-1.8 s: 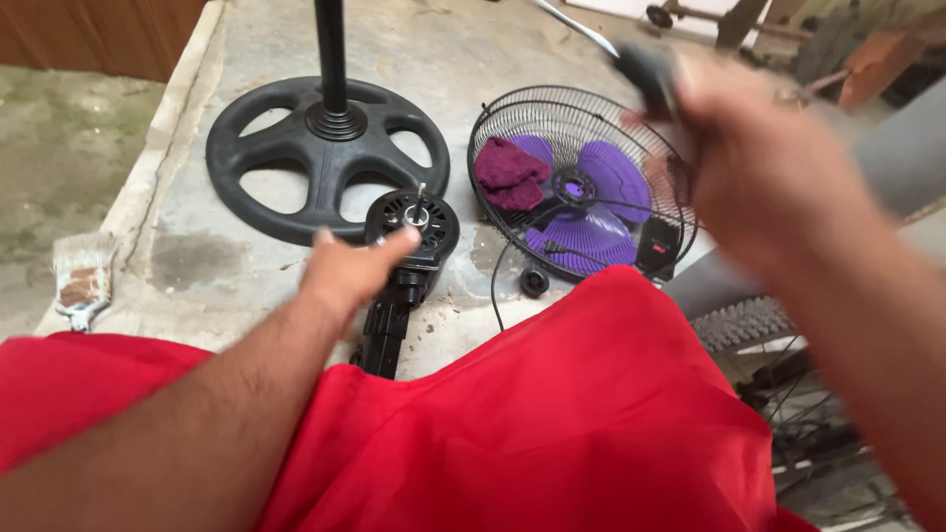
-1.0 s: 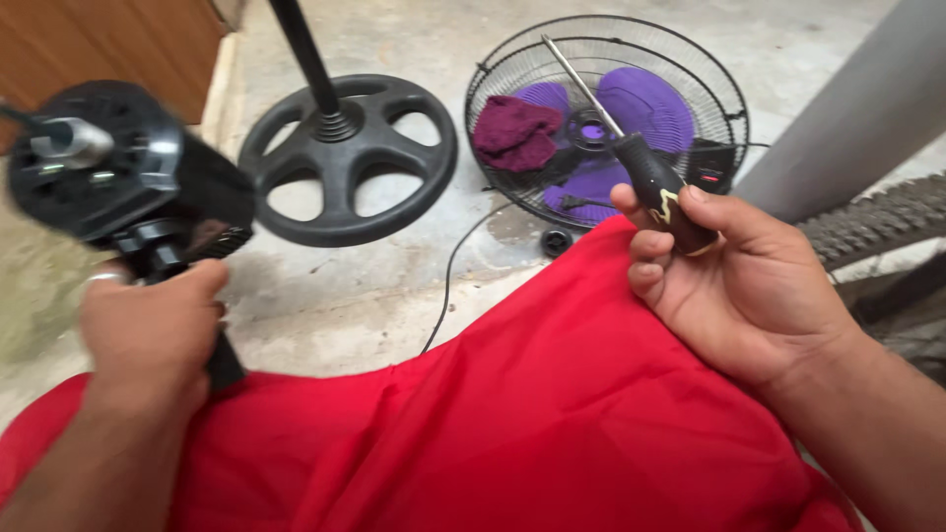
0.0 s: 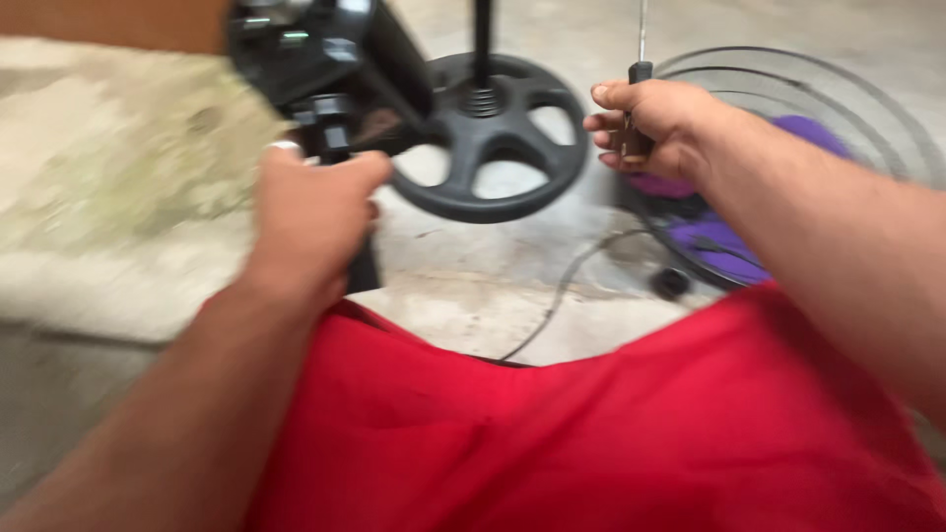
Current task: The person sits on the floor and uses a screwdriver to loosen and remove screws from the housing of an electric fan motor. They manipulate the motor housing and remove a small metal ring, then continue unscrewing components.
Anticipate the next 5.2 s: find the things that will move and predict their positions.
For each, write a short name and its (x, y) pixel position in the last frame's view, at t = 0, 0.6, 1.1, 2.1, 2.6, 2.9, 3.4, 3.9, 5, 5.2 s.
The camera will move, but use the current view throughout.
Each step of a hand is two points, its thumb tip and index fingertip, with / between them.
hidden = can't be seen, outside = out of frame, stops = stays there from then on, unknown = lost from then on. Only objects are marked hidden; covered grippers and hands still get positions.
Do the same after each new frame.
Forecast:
black fan motor: (328, 81) (281, 146) (306, 139) (399, 137) (484, 216) (495, 230) (498, 228) (514, 231) (525, 246) (534, 246)
black-handled screwdriver: (640, 77) hidden hidden hidden (800, 282) (809, 267) (820, 246) (913, 158) (767, 308) (837, 318)
black fan stand with round base: (482, 112) (486, 127) (572, 49) (502, 143) (513, 112) stops
black wire rear fan grille: (769, 155) (769, 155) (769, 155) (769, 155) (769, 155) (769, 155) (799, 121) (865, 33) (744, 171) (754, 173)
black wire front fan grille: (761, 185) (761, 185) (761, 185) (761, 185) (761, 185) (761, 185) (791, 133) (857, 44) (739, 181) (748, 183)
purple fan blade: (746, 199) (746, 199) (746, 199) (746, 199) (746, 199) (746, 199) (790, 129) (875, 32) (738, 176) (747, 178)
maroon cloth: (661, 183) (661, 183) (661, 183) (661, 183) (661, 183) (661, 183) (710, 110) (767, 28) (661, 164) (669, 176)
left hand: (379, 164)/(360, 155) (325, 188)/(307, 181) (354, 187)/(332, 179) (430, 201)/(415, 194) (497, 281)/(471, 267) (502, 299)/(469, 280) (508, 293)/(467, 269) (523, 300)/(489, 278) (550, 312)/(483, 272) (541, 296)/(458, 255)
right hand: (599, 94)/(600, 98) (555, 107)/(560, 111) (579, 113)/(585, 115) (625, 106)/(631, 107) (756, 293)/(720, 307) (718, 286)/(694, 295) (823, 219)/(796, 228) (921, 120)/(882, 134) (766, 270)/(737, 286) (769, 296)/(747, 321)

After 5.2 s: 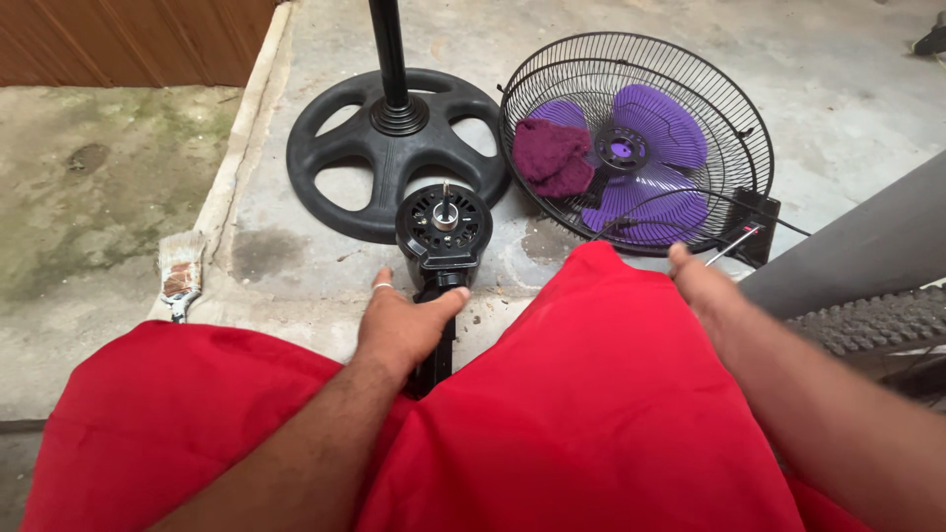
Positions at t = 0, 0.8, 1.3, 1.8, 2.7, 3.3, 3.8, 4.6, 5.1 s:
black-handled screwdriver: (718, 257) (633, 272) (571, 283) stops
maroon cloth: (553, 157) (553, 157) (553, 157) (553, 157) (530, 155) (327, 171) (302, 156) (372, 184) (389, 153)
left hand: (463, 294)/(377, 271) (325, 205)/(324, 237) (321, 206)/(323, 214) (339, 212)/(339, 223) (350, 219)/(347, 230) (274, 110)/(364, 138) (241, 85)/(287, 100) (365, 156)/(346, 178) (439, 125)/(425, 140)
right hand: (668, 250)/(656, 275) (637, 282)/(646, 286) (646, 166)/(645, 167) (602, 193)/(616, 180) (529, 191)/(554, 160) (401, 123)/(402, 101) (434, 181)/(434, 194) (575, 210)/(584, 195) (622, 200)/(634, 169)

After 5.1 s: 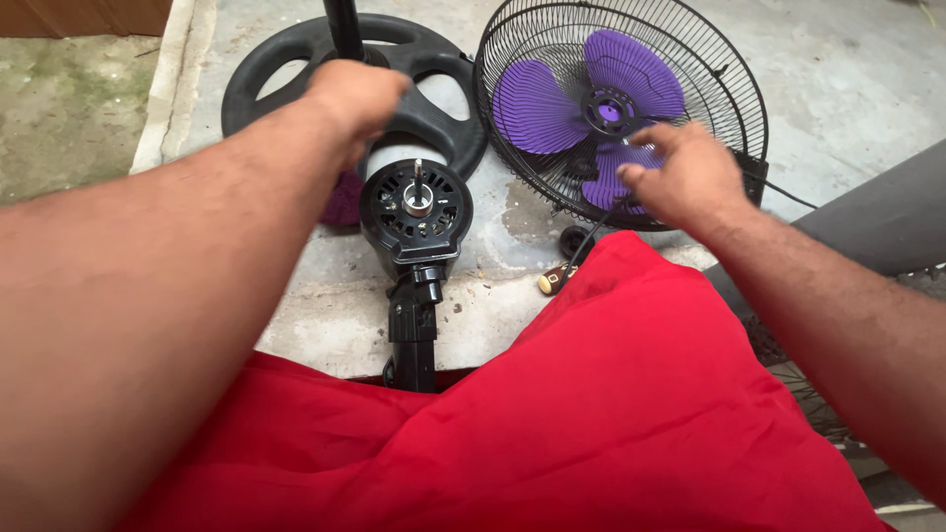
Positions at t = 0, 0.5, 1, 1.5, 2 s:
black wire rear fan grille: (612, 109) (612, 109) (622, 110) (619, 98) outside
left hand: (409, 81)/(392, 98) (542, 93)/(513, 94) (537, 146)/(505, 140) (534, 129)/(499, 112) (562, 12)/outside
right hand: (619, 177)/(634, 141) (654, 200)/(669, 199) (669, 223)/(667, 244) (683, 188)/(677, 195) (726, 147)/(720, 155)

